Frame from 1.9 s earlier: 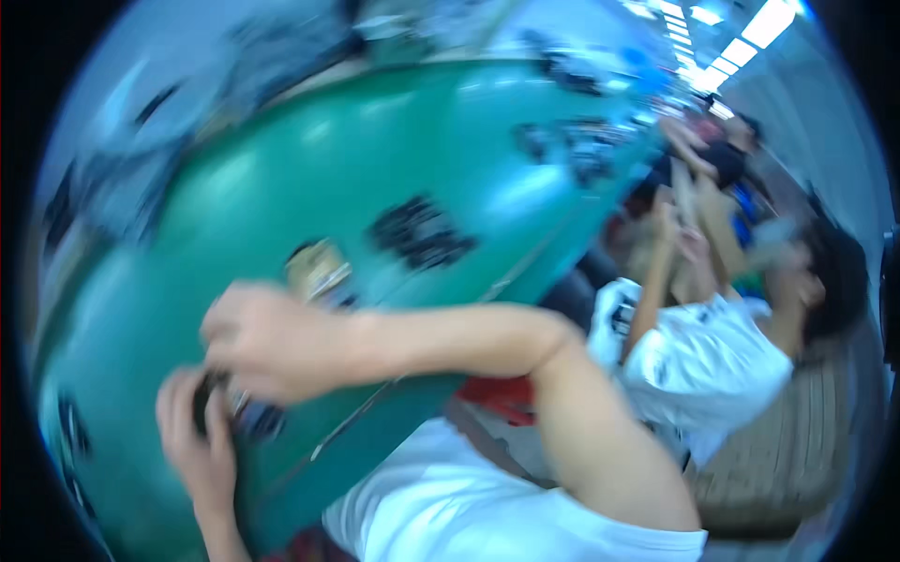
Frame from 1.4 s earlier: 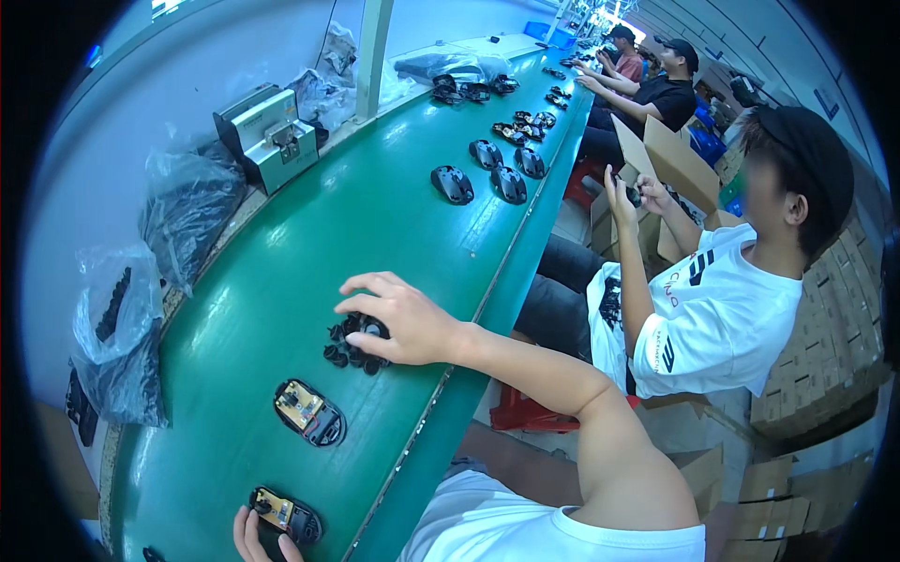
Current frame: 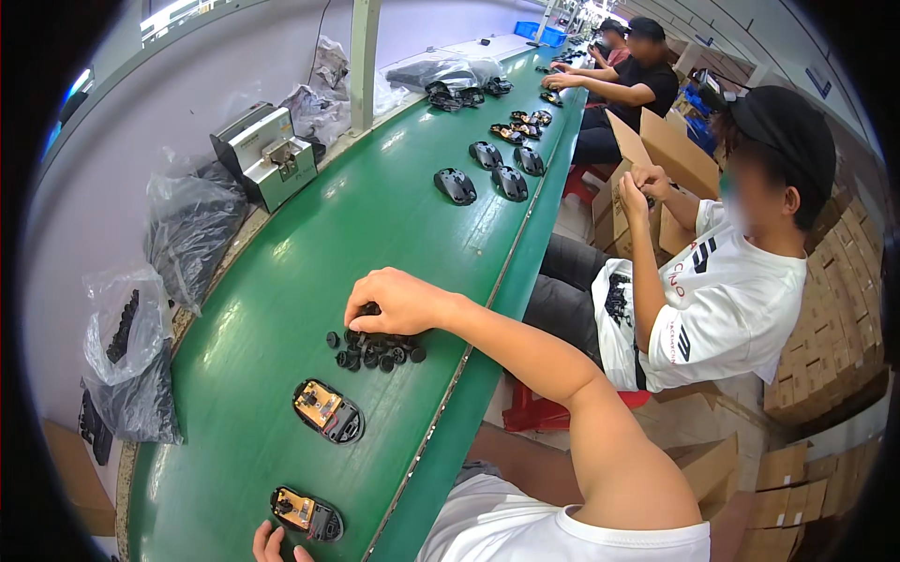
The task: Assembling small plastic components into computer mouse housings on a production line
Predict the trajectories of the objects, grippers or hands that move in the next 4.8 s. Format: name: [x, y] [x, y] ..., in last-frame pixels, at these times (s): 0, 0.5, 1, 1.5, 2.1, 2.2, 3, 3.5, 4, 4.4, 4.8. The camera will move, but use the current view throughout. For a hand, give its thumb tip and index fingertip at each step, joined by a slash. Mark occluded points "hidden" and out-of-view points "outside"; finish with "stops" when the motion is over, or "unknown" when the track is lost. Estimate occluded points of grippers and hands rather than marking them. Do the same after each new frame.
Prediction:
single black scroll wheel: hidden hidden [368, 308] [369, 287] [281, 424] [280, 421] [316, 408] [386, 498] [426, 549] [433, 554] [439, 560]
left hand: [297, 547]/[278, 530] [298, 548]/[280, 530] [296, 548]/[280, 531] [287, 557]/[283, 553] outside outside outside [299, 473]/[263, 458] [356, 451]/[311, 432] [405, 488]/[395, 486] [391, 495]/[393, 487]
right hand: [355, 330]/[354, 326] [341, 333]/[349, 321] [356, 324]/[356, 318] [351, 303]/[354, 289] [286, 427]/[270, 420] [286, 417]/[270, 414] [313, 403]/[308, 401] [390, 511]/[372, 511] outside [467, 548]/[448, 561] [477, 546]/[463, 556]

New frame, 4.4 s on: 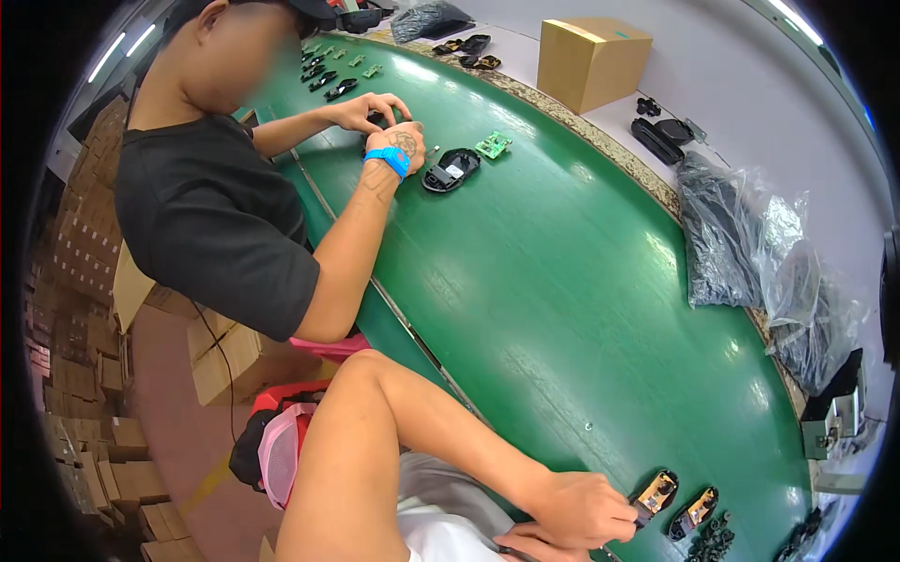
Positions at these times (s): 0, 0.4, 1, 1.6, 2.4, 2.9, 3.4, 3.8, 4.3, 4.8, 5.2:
pile of black scroll wheels: [712, 540] [712, 540] [712, 540] [712, 540] [742, 519] [753, 501] [755, 477] [736, 431] [681, 414] [620, 393] [624, 395]
single black scroll wheel: [528, 544] [519, 546] [506, 550] hidden hidden hidden hidden hidden hidden hidden hidden
left hand: [599, 538]/[606, 532] [594, 521]/[600, 525] [568, 499]/[580, 509] [570, 488]/[577, 501] [577, 496]/[583, 507] [575, 497]/[582, 509] [580, 503]/[585, 513] [599, 480]/[606, 491] [610, 400]/[683, 332] [596, 409]/[664, 352] [608, 412]/[661, 360]
right hand: [503, 554]/[500, 539] outside/[509, 560] outside/[487, 549] outside [707, 510]/[743, 487] [715, 507]/[769, 482] [713, 469]/[759, 433] [695, 429]/[732, 380] [627, 350]/[657, 327] [592, 372]/[644, 344] [592, 381]/[640, 355]

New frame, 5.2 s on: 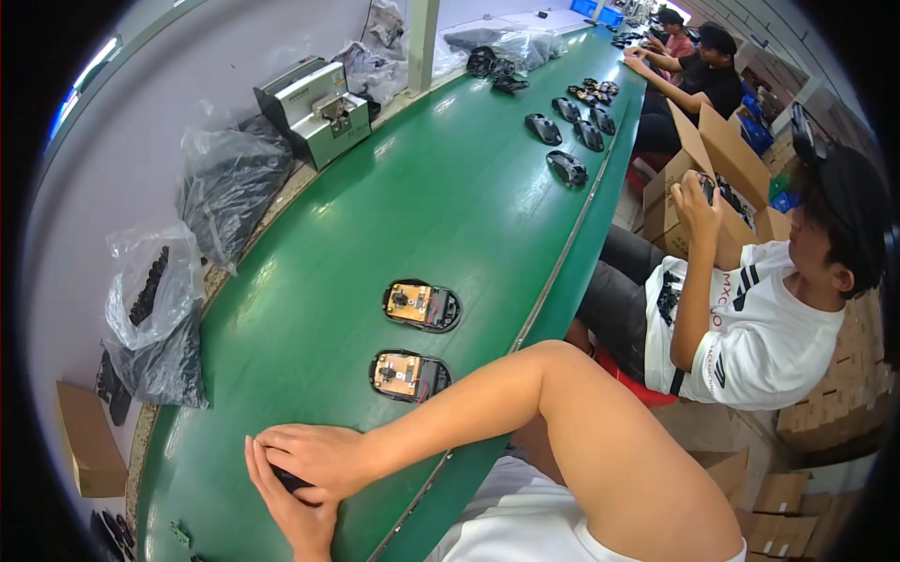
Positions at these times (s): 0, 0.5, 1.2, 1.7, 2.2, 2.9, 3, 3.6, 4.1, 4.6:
pile of black scroll wheels: [292, 481] [307, 474] [330, 463] [340, 447] [377, 411] [376, 397] stops
left hand: [322, 473]/[254, 443] [326, 472]/[272, 448] [340, 450]/[289, 426] [357, 439]/[296, 415] [397, 418]/[334, 383] [396, 414]/[343, 401] [399, 415]/[345, 399] [405, 413]/[346, 387] [405, 413]/[351, 392] [402, 413]/[348, 394]
right hand: [299, 495]/[261, 457] [311, 496]/[279, 475] [327, 472]/[288, 454] [339, 456]/[293, 431] [380, 425]/[334, 389] [389, 379]/[362, 369] [386, 381]/[361, 373] [380, 381]/[341, 360] [380, 383]/[347, 362] [383, 388]/[345, 367]

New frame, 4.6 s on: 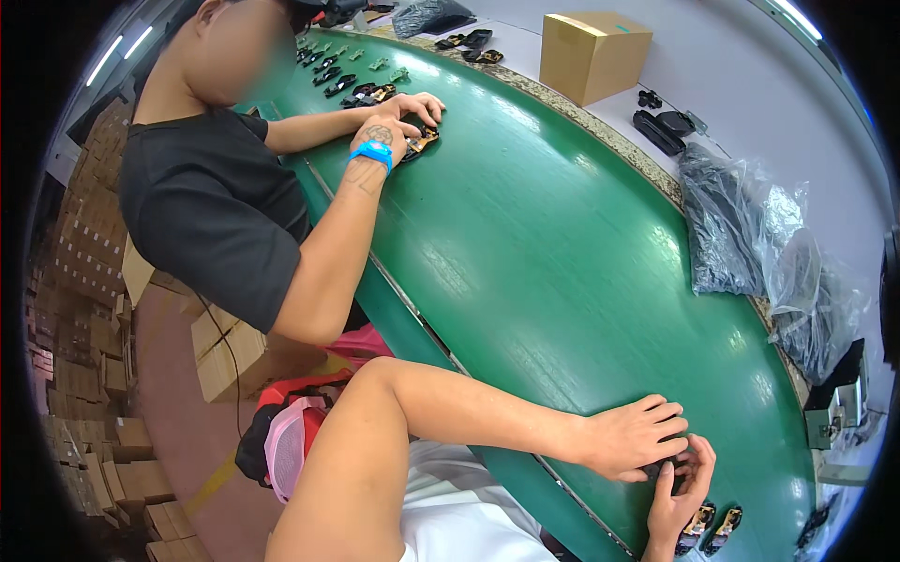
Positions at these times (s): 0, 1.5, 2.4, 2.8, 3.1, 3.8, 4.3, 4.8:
pile of black scroll wheels: [667, 472] [659, 476] [656, 480] [655, 482] [654, 486] [659, 474] [666, 470] [670, 470]
left hand: [638, 478]/[677, 443] [631, 493]/[677, 456] [632, 504]/[659, 476] [641, 481]/[667, 455] [635, 480]/[673, 448] [634, 486]/[683, 439] [643, 483]/[683, 443] [633, 486]/[665, 457]
right hand: [666, 468]/[693, 439] [677, 472]/[691, 443] [636, 491]/[658, 456] [644, 492]/[686, 438] [630, 483]/[691, 432] [630, 480]/[688, 428] [642, 475]/[689, 433] [657, 475]/[695, 437]

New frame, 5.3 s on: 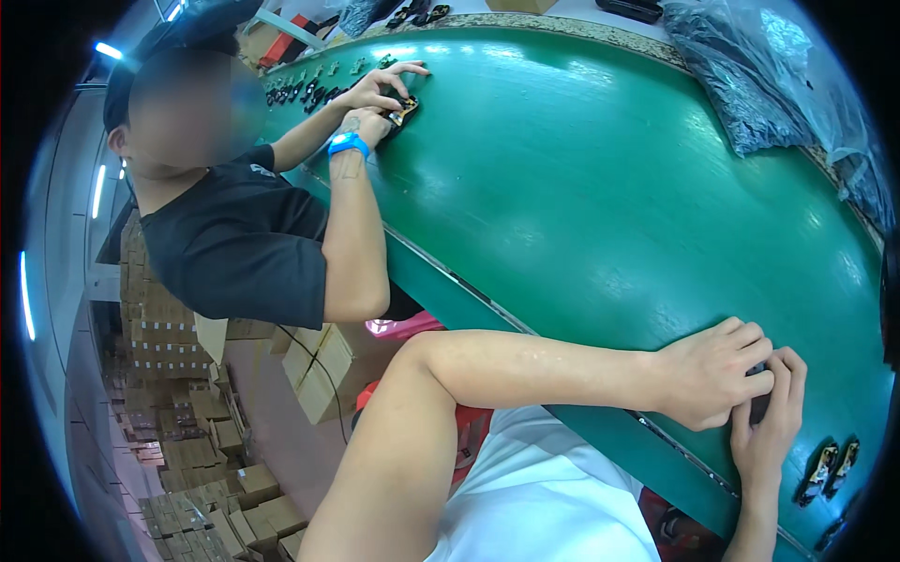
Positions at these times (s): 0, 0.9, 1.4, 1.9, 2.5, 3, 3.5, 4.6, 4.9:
pile of black scroll wheels: [759, 398] [766, 375] [760, 374] [761, 354] [760, 328] [747, 320] [753, 293] [784, 332] [757, 331]
left hand: [727, 402]/[748, 383] [729, 371]/[748, 353] [728, 393]/[777, 323] [742, 431]/[801, 339] [725, 432]/[770, 433] [713, 383]/[735, 384] [725, 363]/[747, 364] [750, 385]/[770, 380] [735, 367]/[783, 290]
right hand: [749, 389]/[771, 355] [754, 367]/[777, 337] [744, 388]/[784, 328] [797, 316]/[801, 294] [628, 467]/[633, 453] [699, 309]/[707, 303] [679, 311]/[687, 301] [819, 338]/[837, 313] [763, 309]/[781, 270]

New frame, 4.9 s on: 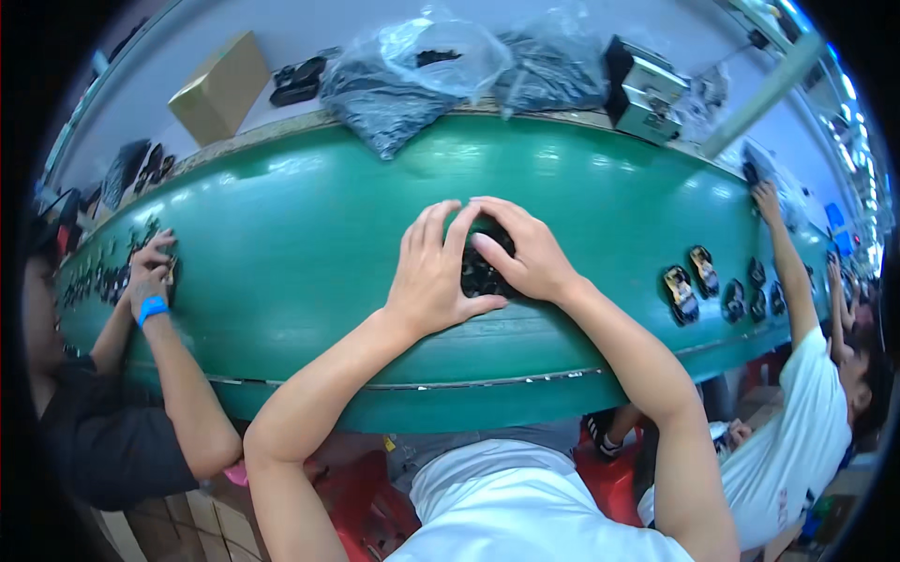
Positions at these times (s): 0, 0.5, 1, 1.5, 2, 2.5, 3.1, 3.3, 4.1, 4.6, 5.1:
pile of black scroll wheels: [487, 261] [513, 291] [527, 297] [541, 304] [555, 311] [549, 309] [551, 300] [553, 299] [488, 311] [468, 303] [472, 294]
left hand: [495, 300]/[479, 216] [513, 300]/[511, 230] [525, 279]/[524, 227] [542, 297]/[540, 241] [557, 322]/[558, 262] [557, 323]/[557, 259] [553, 317]/[555, 253] [552, 314]/[553, 250] [486, 302]/[500, 253] [511, 310]/[499, 247] [482, 298]/[483, 248]
right hand: [478, 243]/[478, 205] [508, 316]/[495, 247] [494, 292]/[493, 237] [517, 300]/[512, 255] [530, 323]/[523, 266] [530, 323]/[524, 263] [534, 315]/[529, 257] [536, 312]/[529, 257] [480, 334]/[478, 275] [459, 313]/[462, 277] [472, 303]/[481, 278]

